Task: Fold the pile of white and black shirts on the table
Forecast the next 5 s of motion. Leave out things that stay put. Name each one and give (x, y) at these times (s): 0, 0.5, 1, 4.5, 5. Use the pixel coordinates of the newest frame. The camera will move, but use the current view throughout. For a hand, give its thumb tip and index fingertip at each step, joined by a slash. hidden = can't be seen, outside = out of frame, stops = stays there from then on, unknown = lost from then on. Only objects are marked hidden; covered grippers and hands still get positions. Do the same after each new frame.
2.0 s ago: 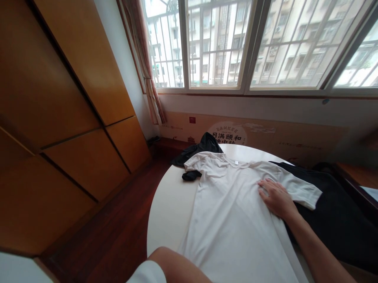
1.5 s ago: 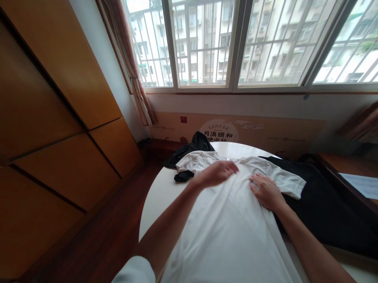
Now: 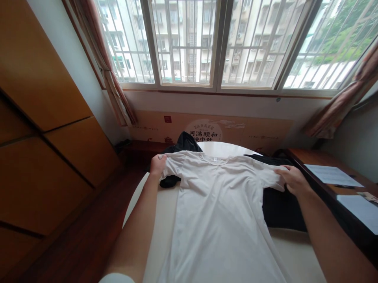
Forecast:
white T-shirt: (217, 211) (214, 214) (214, 217) (217, 225) (215, 223)
left hand: (165, 155)/(166, 158) (172, 156)/(172, 157) (172, 156)/(167, 152) (239, 152)/(239, 156) (243, 156)/(239, 154)

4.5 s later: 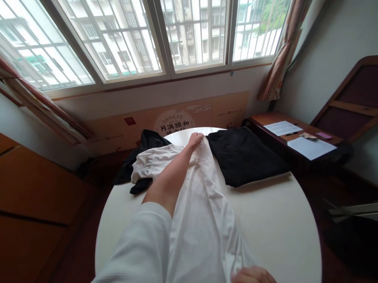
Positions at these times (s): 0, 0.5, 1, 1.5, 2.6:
white T-shirt: (198, 208) (196, 207) (194, 205) (190, 214) (186, 228)
left hand: (202, 136)/(202, 139) (207, 138)/(203, 137) (234, 239)/(230, 237) outside outside

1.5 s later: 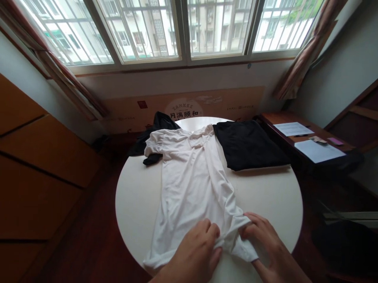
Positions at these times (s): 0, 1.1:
left hand: (215, 253)/(220, 244) (138, 262)/(138, 266)
right hand: (252, 252)/(244, 239) (258, 232)/(260, 224)

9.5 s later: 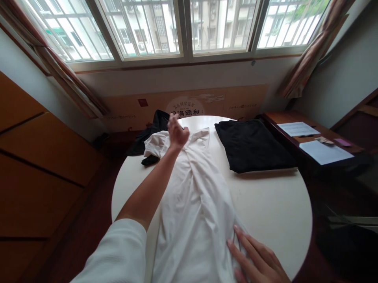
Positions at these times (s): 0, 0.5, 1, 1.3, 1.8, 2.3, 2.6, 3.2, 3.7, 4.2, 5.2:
white T-shirt: (194, 193) (202, 187) (202, 183) (201, 186) (201, 189) (198, 185) (195, 182) (196, 180) stops
left hand: (187, 128)/(188, 123) (214, 137)/(210, 130) (207, 131)/(207, 128) (205, 155)/(204, 147) (193, 150)/(183, 144) (178, 151)/(176, 138) (181, 149)/(173, 140) (182, 147)/(172, 142) (181, 150)/(175, 136) (182, 149)/(179, 141) (180, 149)/(175, 139)

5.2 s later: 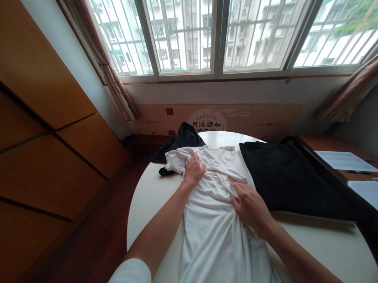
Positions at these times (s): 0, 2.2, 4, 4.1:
white T-shirt: (216, 201) (228, 201) (227, 207) (227, 207)
left hand: (201, 164)/(198, 153) (190, 154)/(188, 146) (183, 237)/(189, 205) (187, 195)/(191, 180)
right hand: (235, 194)/(229, 185) (258, 149)/(259, 143) (304, 248)/(293, 233) (288, 218)/(281, 208)

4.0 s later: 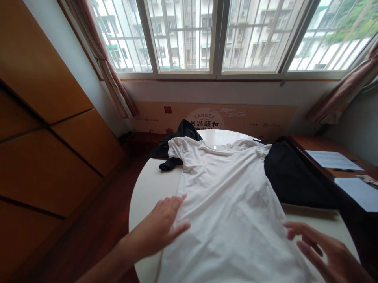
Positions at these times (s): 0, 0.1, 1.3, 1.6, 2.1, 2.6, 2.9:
white T-shirt: (226, 197) (226, 197) (219, 193) (218, 192) (217, 192) stops
left hand: (185, 224)/(190, 196) (188, 186)/(191, 173) (201, 138)/(202, 137) (207, 139)/(206, 134) (208, 157)/(201, 147) (206, 156)/(201, 146) (179, 144)/(171, 137)
right hand: (294, 230)/(284, 219) (280, 205)/(274, 197) (229, 151)/(231, 148) (225, 149)/(231, 143) (222, 166)/(227, 157) (238, 180)/(247, 168) (240, 179)/(250, 168)

